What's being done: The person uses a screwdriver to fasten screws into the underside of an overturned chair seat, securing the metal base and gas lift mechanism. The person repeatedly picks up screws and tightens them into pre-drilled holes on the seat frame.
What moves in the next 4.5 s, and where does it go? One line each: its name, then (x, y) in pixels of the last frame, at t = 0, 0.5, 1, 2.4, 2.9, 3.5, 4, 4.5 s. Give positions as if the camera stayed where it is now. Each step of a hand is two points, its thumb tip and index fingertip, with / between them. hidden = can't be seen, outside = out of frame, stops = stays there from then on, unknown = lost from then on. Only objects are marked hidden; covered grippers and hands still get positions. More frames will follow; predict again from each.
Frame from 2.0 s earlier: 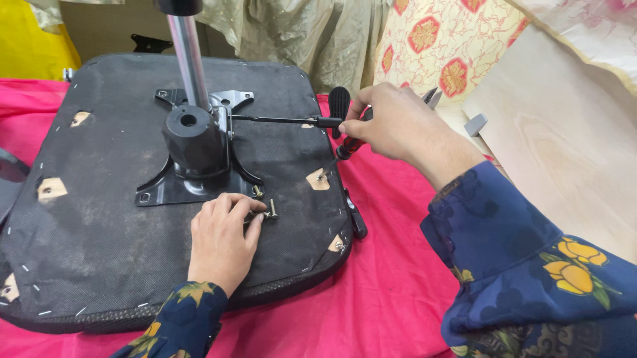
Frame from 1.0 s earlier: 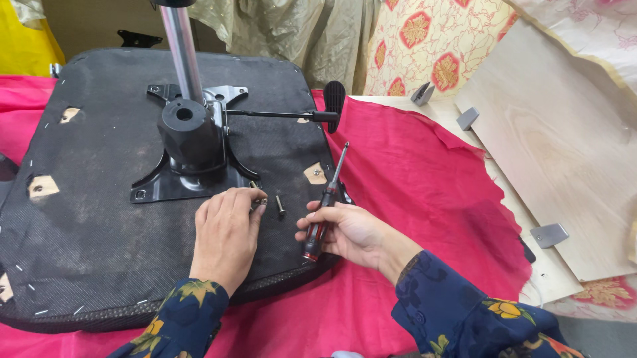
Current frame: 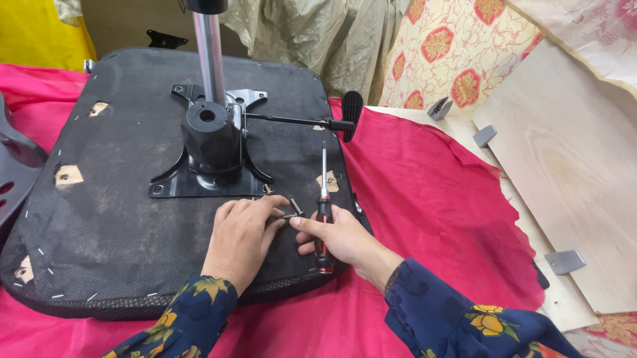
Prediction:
red and black screwdriver: (324, 209) (327, 189) (336, 152) (339, 159) (338, 159) (357, 93) (354, 78) (348, 74)
silver screw: (292, 216) (289, 209) (301, 160) hidden (317, 119) stops
left hand: (280, 221)/(283, 203) (285, 223)/(284, 213) (301, 168)/(303, 149) (311, 116)/(322, 117) (313, 121)/(319, 115) stops
right hand: (295, 219)/(310, 225) (295, 200)/(310, 198) (307, 151)/(314, 160) (321, 160)/(326, 174) (321, 160)/(326, 173) (362, 107)/(366, 84) (354, 74)/(369, 49) (346, 69)/(360, 45)

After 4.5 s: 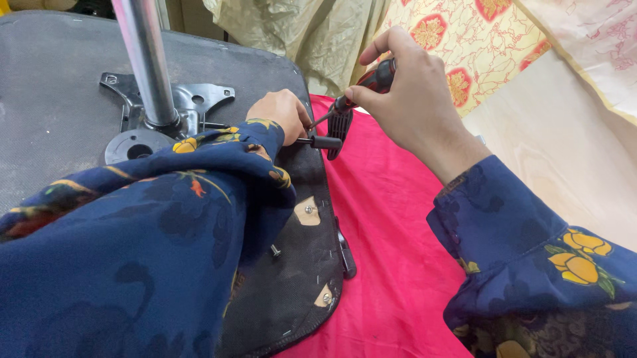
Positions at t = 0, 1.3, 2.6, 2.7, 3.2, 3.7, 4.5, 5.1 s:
red and black screwdriver: (351, 97) (333, 84) (330, 75) stops
left hand: (300, 134)/(308, 125) (306, 135)/(312, 128) (312, 136)/(308, 125) (312, 137)/(309, 126) (311, 138)/(311, 126) (314, 136)/(308, 129) (316, 135)/(305, 128) (306, 134)/(309, 129)
right hand: (350, 90)/(371, 62) (342, 20)/(337, 17) (341, 18)/(341, 15) (341, 11)/(337, 2) (335, 10)/(330, 8) (331, 13)/(329, 19) (339, 23)/(335, 28) (338, 19)/(331, 13)

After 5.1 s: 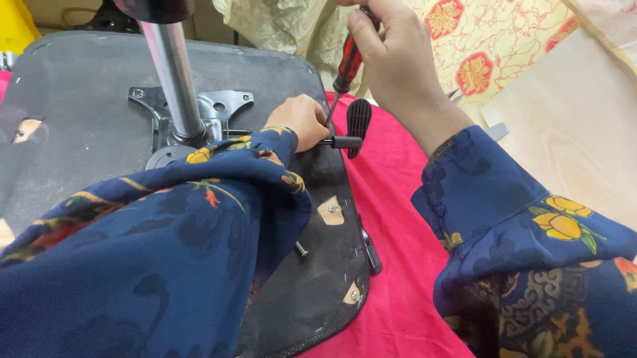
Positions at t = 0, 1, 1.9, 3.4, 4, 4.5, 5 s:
red and black screwdriver: (347, 72) (366, 67) (353, 77) (350, 73) (354, 78) stops
silver screw: hidden (345, 124) (331, 133) (326, 131) (324, 131) (328, 129) (334, 136)
left hand: (324, 132)/(325, 127) (317, 168)/(307, 120) (292, 216)/(279, 182) (308, 212)/(278, 190) (281, 283)/(229, 231) (266, 263)/(209, 226) (268, 266)/(213, 228)
right hand: (357, 18)/(348, 12) (386, 3)/(378, 1) (352, 20)/(361, 27) (357, 18)/(356, 35) (355, 39)/(371, 38) (355, 40)/(362, 31) (359, 35)/(360, 26)

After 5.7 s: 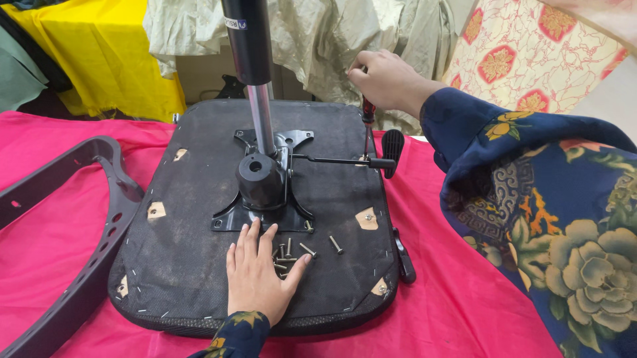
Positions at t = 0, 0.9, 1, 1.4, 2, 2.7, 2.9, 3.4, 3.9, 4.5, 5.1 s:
left hand: (307, 258)/(269, 225) (306, 260)/(271, 223) (304, 259)/(271, 223) (304, 258)/(270, 225) (304, 259)/(270, 225) (304, 259)/(269, 225) (304, 259)/(269, 226) (304, 259)/(270, 226) (305, 259)/(270, 226) (312, 266)/(277, 228) (290, 255)/(288, 250)
right hand: (355, 71)/(357, 73) (368, 71)/(377, 75) (370, 74)/(376, 76) (373, 83)/(375, 81) (357, 78)/(355, 72) (360, 81)/(357, 82) (362, 83)/(362, 83) (367, 92)/(369, 86) (368, 87)/(366, 76) (370, 88)/(367, 84) (365, 91)/(364, 84)

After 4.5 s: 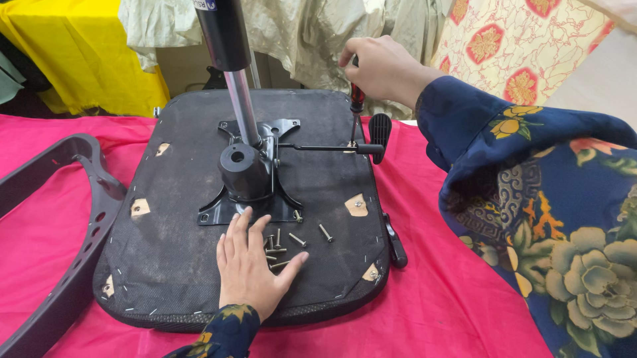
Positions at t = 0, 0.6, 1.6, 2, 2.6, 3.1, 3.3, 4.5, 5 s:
left hand: (302, 254)/(264, 218) (279, 244)/(277, 239) (276, 234)/(274, 227) (285, 237)/(282, 231) stops
right hand: (353, 70)/(351, 66) (348, 74)/(347, 67) (347, 76)/(353, 68) (351, 68)/(356, 59) (366, 69)/(367, 65) (361, 75)/(363, 77) (358, 75)/(363, 72) (352, 73)/(349, 64) (348, 65)/(349, 58)

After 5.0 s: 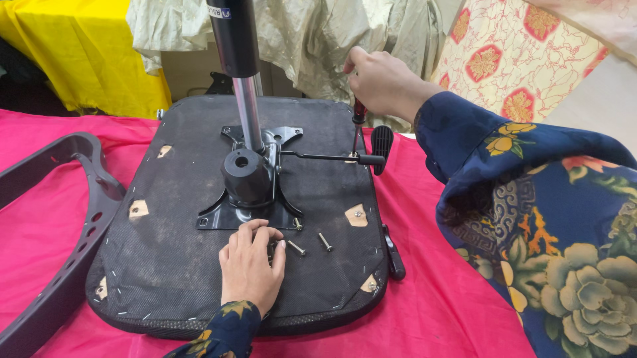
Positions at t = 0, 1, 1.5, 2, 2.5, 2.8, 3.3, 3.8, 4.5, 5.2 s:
silver screw: hidden (271, 237) (257, 215) (290, 178) (359, 238) (354, 221) (375, 216) hidden hidden hidden
left hand: (282, 245)/(277, 238) (278, 239)/(278, 230) (242, 207)/(254, 208) (276, 176)/(283, 172) (356, 233)/(357, 230) (350, 228)/(345, 213) (376, 225)/(376, 215) (512, 347)/(486, 294) (328, 247)/(324, 231) (312, 244)/(297, 224)
right hand: (351, 77)/(352, 71) (340, 100)/(345, 83) (346, 98)/(343, 92) (345, 92)/(344, 83) (347, 90)/(345, 81) (347, 90)/(346, 83) (344, 89)/(344, 83) (344, 88)/(344, 82) (344, 86)/(346, 75) (353, 78)/(355, 72)

